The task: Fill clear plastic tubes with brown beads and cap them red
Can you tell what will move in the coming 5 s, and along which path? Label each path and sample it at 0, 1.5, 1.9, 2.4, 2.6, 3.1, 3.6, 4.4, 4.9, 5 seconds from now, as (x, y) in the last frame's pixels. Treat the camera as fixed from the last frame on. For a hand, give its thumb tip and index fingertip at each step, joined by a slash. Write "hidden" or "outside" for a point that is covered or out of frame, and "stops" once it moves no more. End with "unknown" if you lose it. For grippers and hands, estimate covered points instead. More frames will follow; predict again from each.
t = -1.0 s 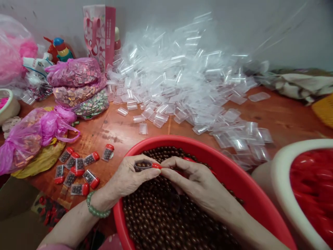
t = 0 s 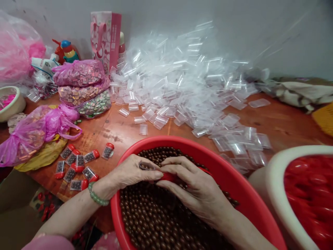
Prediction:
clear plastic tube: (147, 166) (152, 167) (153, 175) (89, 164) (76, 169) (76, 183) stops
red plastic cap: (166, 176) (155, 159) (157, 167) (93, 157) (81, 164) (84, 185) stops
clear plastic tube: (170, 199) (170, 199) (170, 199) (170, 199) (171, 200) (173, 199) (163, 198) (156, 183) (155, 180) (157, 184)
left hand: (168, 179)/(164, 176) (160, 170)/(156, 179) (161, 174)/(159, 184) (100, 166)/(101, 161) (90, 169)/(88, 156) (168, 216)/(172, 189) (158, 203)/(161, 172) (163, 192)/(167, 187) (168, 192)/(167, 180) (171, 196)/(172, 187)
right hand: (162, 177)/(158, 174) (141, 176)/(145, 149) (142, 179)/(142, 156) (177, 206)/(167, 182) (174, 209)/(163, 193) (171, 205)/(165, 199) (167, 204)/(160, 199) (192, 182)/(197, 186) (188, 167)/(183, 162) (188, 169)/(186, 160)

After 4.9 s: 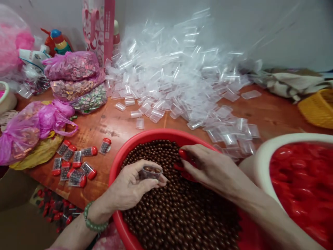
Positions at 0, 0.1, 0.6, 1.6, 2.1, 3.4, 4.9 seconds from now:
clear plastic tube: (151, 172) (153, 176) (148, 171) (162, 183) (164, 188) (157, 201) (149, 181)
red plastic cap: (184, 154) (190, 154) (179, 158) (185, 192) (188, 201) (190, 176) (161, 177)
left hand: (163, 183)/(162, 172) (167, 187)/(167, 178) (166, 176)/(161, 169) (190, 192)/(175, 185) (188, 200)/(178, 191) (164, 208)/(185, 192) (164, 187)/(163, 188)
right hand: (183, 159)/(178, 154) (183, 160)/(181, 151) (202, 164)/(196, 164) (189, 198)/(187, 177) (218, 213)/(208, 191) (191, 177)/(185, 166) (171, 181)/(155, 174)

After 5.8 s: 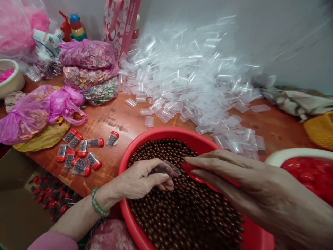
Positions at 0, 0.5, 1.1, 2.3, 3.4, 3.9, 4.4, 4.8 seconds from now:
clear plastic tube: (168, 169) (160, 167) (160, 166) (165, 183) (84, 150) stops
red plastic cap: (189, 168) (171, 160) (167, 158) (167, 172) (90, 145) stops
clear plastic tube: (149, 122) (149, 122) (149, 122) (149, 122) (149, 122) (149, 122) (155, 141) (162, 166)
red plastic cap: hidden hidden hidden hidden (187, 166) (180, 177) (183, 183) (185, 184)
red plastic cap: hidden hidden hidden hidden (218, 176) (218, 176) (212, 185) (211, 184)
left hand: (175, 175)/(176, 177) (173, 175)/(172, 178) (173, 170)/(169, 176) (160, 151)/(173, 174) (156, 142)/(159, 145) (150, 108)/(151, 107) (143, 109)/(145, 106) (170, 165)/(172, 168)
right hand: (201, 173)/(180, 164) (172, 162)/(168, 152) (154, 178)/(167, 150) (156, 182)/(158, 164) (205, 168)/(201, 167) (200, 171)/(188, 173) (188, 178)/(180, 172) (183, 179)/(180, 181)

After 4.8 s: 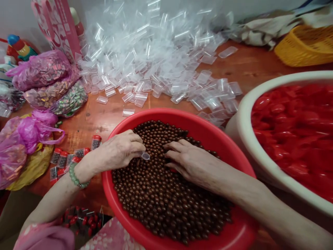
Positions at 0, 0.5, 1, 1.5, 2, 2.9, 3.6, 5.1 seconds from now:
clear plastic tube: (145, 156) (145, 152) (147, 157) (144, 162) (140, 170) (135, 153) (139, 154) (126, 150)
left hand: (143, 155)/(147, 157) (144, 158)/(143, 156) (117, 142)/(126, 140) (117, 141)/(125, 139) (119, 148)/(127, 143) (140, 160)/(149, 155) (144, 163)/(147, 158) (118, 134)/(137, 147)
right hand: (168, 159)/(167, 163) (142, 155)/(145, 154) (149, 147)/(147, 156) (140, 170)/(138, 178) (136, 175)/(133, 171) (146, 157)/(134, 149) (142, 154)/(147, 159) (178, 167)/(165, 161)

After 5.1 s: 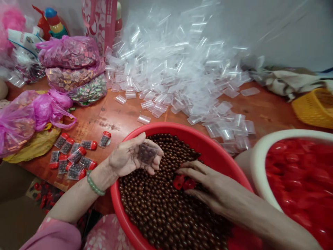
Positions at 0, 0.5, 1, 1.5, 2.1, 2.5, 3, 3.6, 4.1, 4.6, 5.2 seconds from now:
clear plastic tube: (147, 153) (144, 152) (147, 150) (143, 147) (146, 149) (150, 150) (151, 153) (148, 154) (147, 159) (147, 159) (140, 157)
red plastic cap: (179, 182) (179, 175) (176, 157) (161, 157) (166, 157) (170, 151) (170, 148) (161, 151) (160, 146) (153, 148) (148, 146)
left hand: (147, 135)/(161, 154) (143, 141)/(158, 150) (152, 136)/(159, 147) (162, 152)/(156, 148) (167, 154)/(160, 152) (169, 153)/(162, 151) (170, 160)/(166, 158) (169, 160)/(163, 165) (144, 131)/(163, 163) (141, 127)/(158, 163) (135, 126)/(150, 160)
right hand: (186, 183)/(174, 174) (178, 180)/(174, 175) (179, 159)/(170, 153) (162, 170)/(160, 161) (167, 164)/(170, 150) (175, 154)/(170, 148) (173, 150)/(162, 136) (158, 156)/(150, 147) (159, 146)/(147, 143) (154, 153)/(148, 143) (147, 151)/(146, 146)

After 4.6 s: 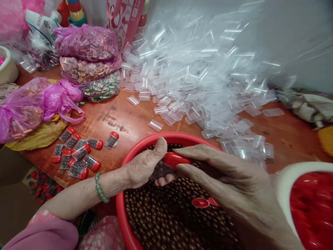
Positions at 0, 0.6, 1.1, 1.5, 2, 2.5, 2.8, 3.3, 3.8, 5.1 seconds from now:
clear plastic tube: (163, 170) (156, 167) (156, 163) (164, 164) (168, 154) (166, 159) (163, 157) (159, 159) (89, 180) hidden
red plastic cap: (175, 160) (164, 156) (160, 151) (170, 150) (174, 144) (171, 149) (167, 147) (162, 149) (98, 174) hidden
red plastic cap: (201, 203) (201, 203) (201, 203) (201, 203) (201, 203) (201, 203) (201, 203) (201, 203) (201, 203) (193, 188)
clear plastic tube: (156, 126) (156, 126) (156, 126) (156, 126) (156, 126) (156, 126) (156, 126) (156, 126) (156, 126) (146, 111)
left hand: (161, 134)/(174, 176) (153, 131)/(166, 172) (149, 129)/(163, 167) (177, 152)/(180, 166) (178, 153)/(178, 165) (183, 158)/(174, 168) (180, 157)/(171, 169) (179, 159)/(168, 170) (98, 179)/(100, 174) (152, 114)/(153, 103)
right hand: (178, 167)/(173, 156) (165, 162)/(167, 157) (144, 173)/(158, 143) (152, 166)/(171, 138) (157, 161)/(175, 134) (159, 165)/(170, 140) (157, 164)/(167, 138) (152, 167)/(162, 144) (162, 126)/(159, 130) (198, 190)/(198, 194)

